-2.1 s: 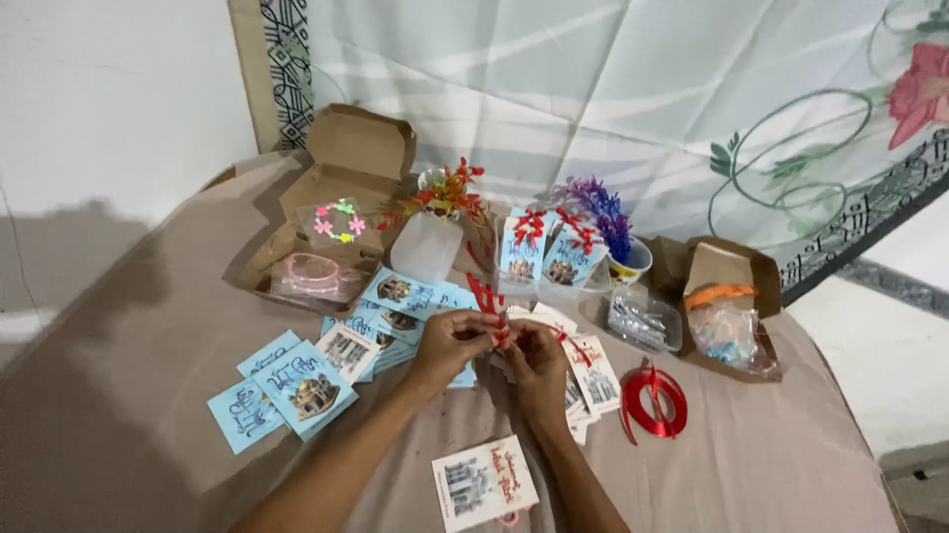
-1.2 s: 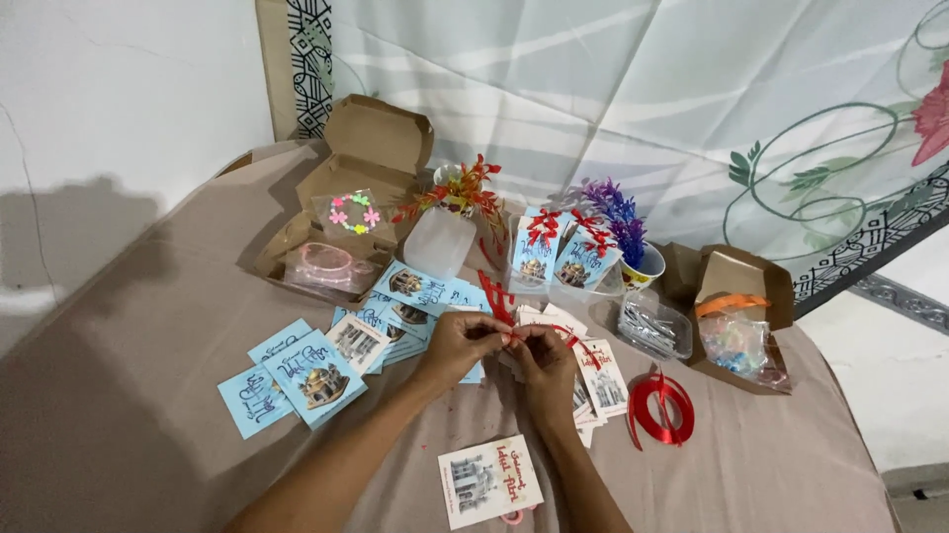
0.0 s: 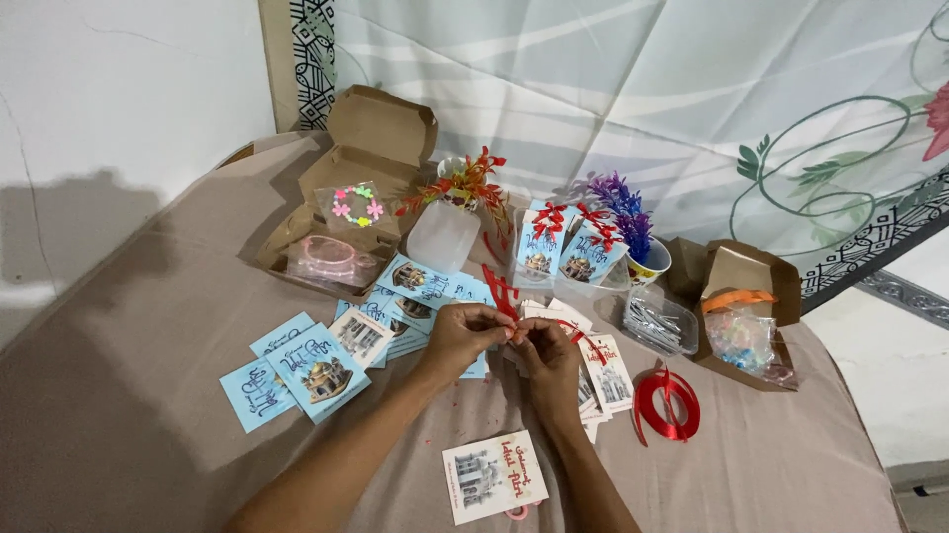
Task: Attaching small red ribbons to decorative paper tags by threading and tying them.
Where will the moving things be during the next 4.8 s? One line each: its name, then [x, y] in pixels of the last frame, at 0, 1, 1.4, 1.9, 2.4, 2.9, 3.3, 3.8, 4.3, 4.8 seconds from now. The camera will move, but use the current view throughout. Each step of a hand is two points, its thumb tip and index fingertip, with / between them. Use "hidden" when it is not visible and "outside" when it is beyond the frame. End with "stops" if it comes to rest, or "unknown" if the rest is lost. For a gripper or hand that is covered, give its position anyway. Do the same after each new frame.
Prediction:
right hand: [511, 338]/[512, 326] [519, 340]/[521, 332] [521, 341]/[522, 331] [521, 340]/[521, 331] [518, 340]/[518, 334] [524, 336]/[527, 323] [522, 337]/[529, 322] [521, 338]/[525, 320] [525, 337]/[531, 327] [524, 336]/[526, 328]

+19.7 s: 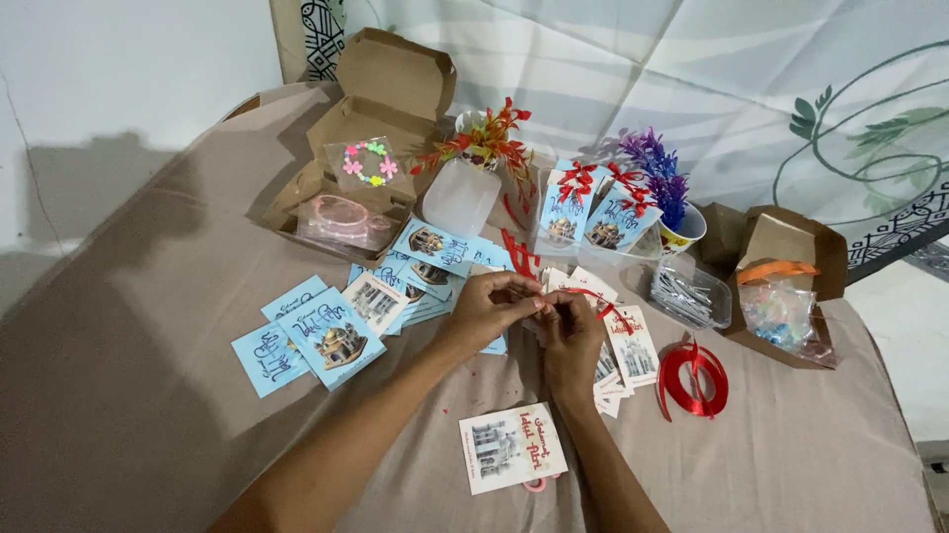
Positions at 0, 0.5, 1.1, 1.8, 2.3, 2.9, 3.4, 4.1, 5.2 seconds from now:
left hand: [542, 303]/[544, 288] [536, 298]/[537, 297] [542, 308]/[538, 287] [537, 302]/[536, 279] [538, 305]/[536, 278] [533, 296]/[529, 270] [534, 298]/[530, 273] [539, 301]/[541, 288] [537, 300]/[534, 270]
right hand: [541, 301]/[540, 301] [544, 304]/[539, 305] [547, 302]/[545, 301] [568, 299]/[553, 287] [548, 298]/[543, 302] [540, 309]/[551, 287] [540, 305]/[550, 278] [544, 300]/[540, 301] [550, 299]/[545, 298]

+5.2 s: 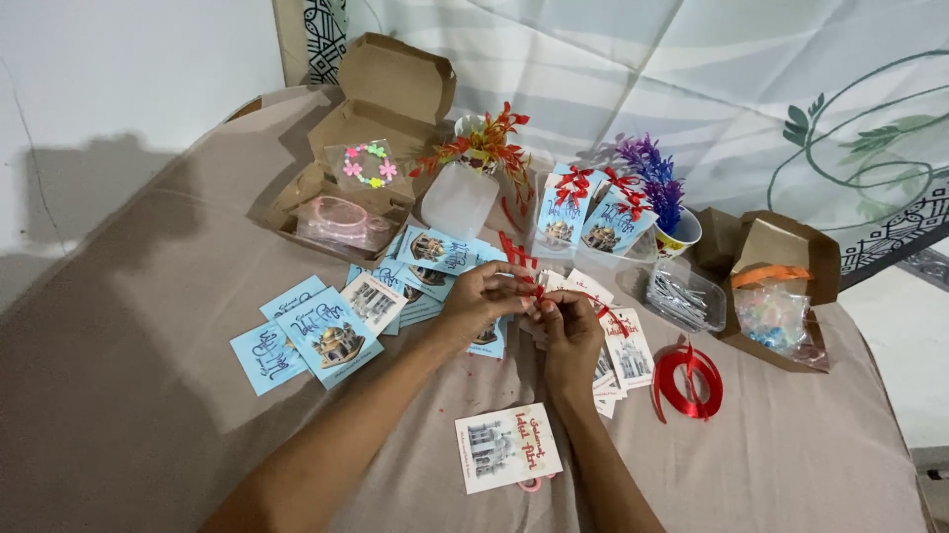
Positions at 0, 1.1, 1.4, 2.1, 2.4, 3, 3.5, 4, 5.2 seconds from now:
left hand: [533, 303]/[531, 273] [529, 298]/[534, 278] [536, 303]/[535, 274] [530, 302]/[538, 292] [531, 299]/[536, 281] [531, 296]/[528, 263] [530, 293]/[529, 264] [530, 300]/[535, 270] [539, 301]/[538, 278]

